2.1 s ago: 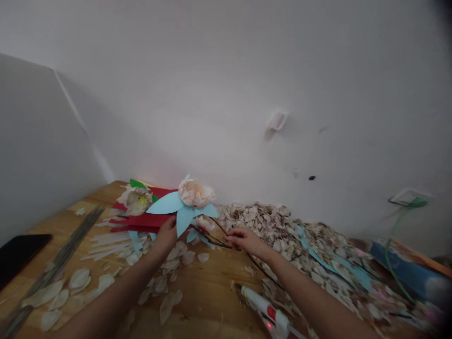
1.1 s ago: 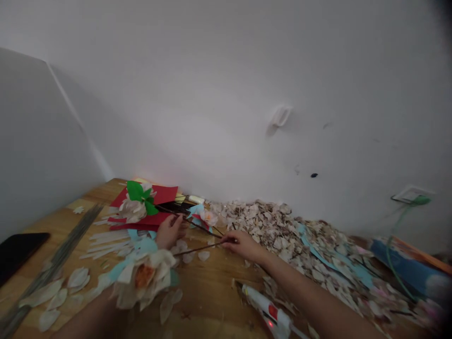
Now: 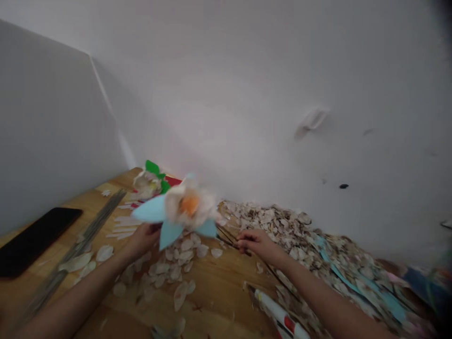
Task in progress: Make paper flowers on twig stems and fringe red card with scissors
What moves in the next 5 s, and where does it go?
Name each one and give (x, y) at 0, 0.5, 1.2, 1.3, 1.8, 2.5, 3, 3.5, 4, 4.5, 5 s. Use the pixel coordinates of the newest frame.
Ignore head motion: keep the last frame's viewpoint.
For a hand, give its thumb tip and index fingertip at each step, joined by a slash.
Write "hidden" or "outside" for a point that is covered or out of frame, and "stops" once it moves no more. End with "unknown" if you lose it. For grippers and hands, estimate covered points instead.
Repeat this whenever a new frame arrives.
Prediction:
branched twig with paper flowers: (201, 228) (219, 214) (222, 225) (222, 227) (215, 239) (265, 184) (254, 179) (247, 182) (247, 180) (252, 182) (253, 183)
left hand: (166, 214)/(169, 210) (199, 212)/(197, 200) (202, 228)/(201, 210) (203, 231)/(203, 215) (200, 215)/(199, 209) (196, 218)/(192, 207) (224, 204)/(220, 193) (220, 203)/(217, 196) (228, 187)/(226, 184) (230, 185)/(227, 182) (225, 187)/(222, 183)
right hand: (232, 240)/(234, 244) (253, 222)/(255, 231) (272, 232)/(270, 241) (274, 233)/(272, 243) (271, 238)/(269, 249) (272, 221)/(269, 220) (232, 198)/(233, 197) (223, 207)/(225, 206) (221, 207)/(223, 207) (222, 206)/(224, 206) (225, 220)/(227, 214)

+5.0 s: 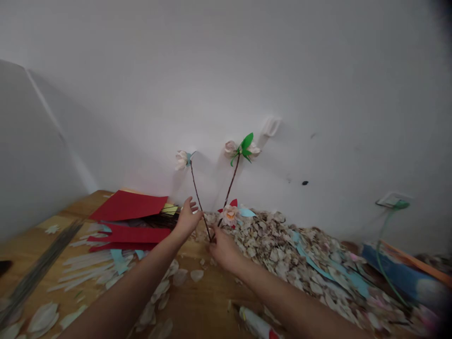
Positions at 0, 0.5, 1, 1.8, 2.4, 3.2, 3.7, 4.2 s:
branched twig with paper flowers: (229, 192) (225, 204) stops
silver scissors: hidden outside outside outside outside outside outside (297, 285)
left hand: (200, 201)/(198, 197) (175, 227)/(172, 218) (138, 331)/(157, 309) (137, 338)/(157, 308) (133, 334)/(152, 304) (140, 327)/(142, 314) (121, 310)/(122, 291) outside/(153, 331)
right hand: (203, 237)/(205, 229) (311, 300)/outside outside outside (180, 277)/(183, 272) outside outside (319, 308)/(307, 288)

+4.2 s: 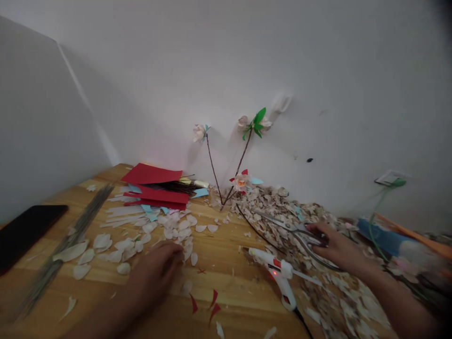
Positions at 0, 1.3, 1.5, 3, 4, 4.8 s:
silver scissors: (297, 233) (270, 244) stops
notched red card strip: (160, 198) (160, 198) (160, 198) (176, 254) (204, 264) (207, 265)
left hand: (178, 255)/(184, 253) (178, 255)/(187, 236) (189, 295)/(208, 274) (187, 259)/(193, 268) (204, 288)/(214, 297) (203, 286)/(205, 275)
right hand: (314, 245)/(306, 233) (266, 219)/(273, 228) (211, 211)/(212, 209) (202, 280)/(200, 282) (211, 268)/(211, 275) (224, 258)/(225, 268)

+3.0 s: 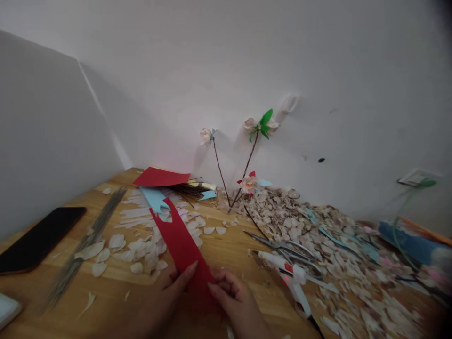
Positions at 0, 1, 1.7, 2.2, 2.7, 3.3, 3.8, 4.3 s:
notched red card strip: (186, 254) (215, 265) (217, 268) (217, 251) (213, 279) (207, 283) (196, 276) (193, 267)
left hand: (197, 260)/(203, 269) (214, 289)/(224, 299) (213, 288)/(214, 277) (205, 274)/(205, 257) unknown
right hand: (211, 282)/(210, 284) (220, 270)/(221, 277) (233, 260)/(234, 271) (230, 265)/(227, 268) (224, 266)/(223, 261) (214, 277)/(213, 268) (302, 235)/(300, 227) (292, 256)/(294, 253)

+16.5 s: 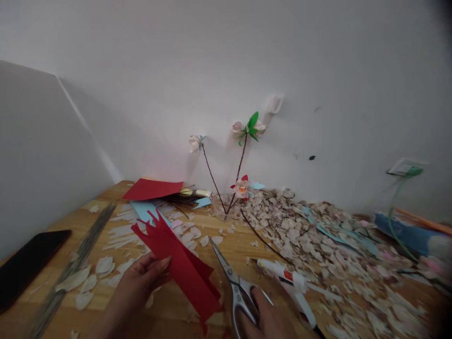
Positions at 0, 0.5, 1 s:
notched red card strip: (182, 266) (185, 271) (190, 286)
left hand: (177, 260)/(171, 256) (181, 265)/(180, 257) (184, 275)/(186, 267)

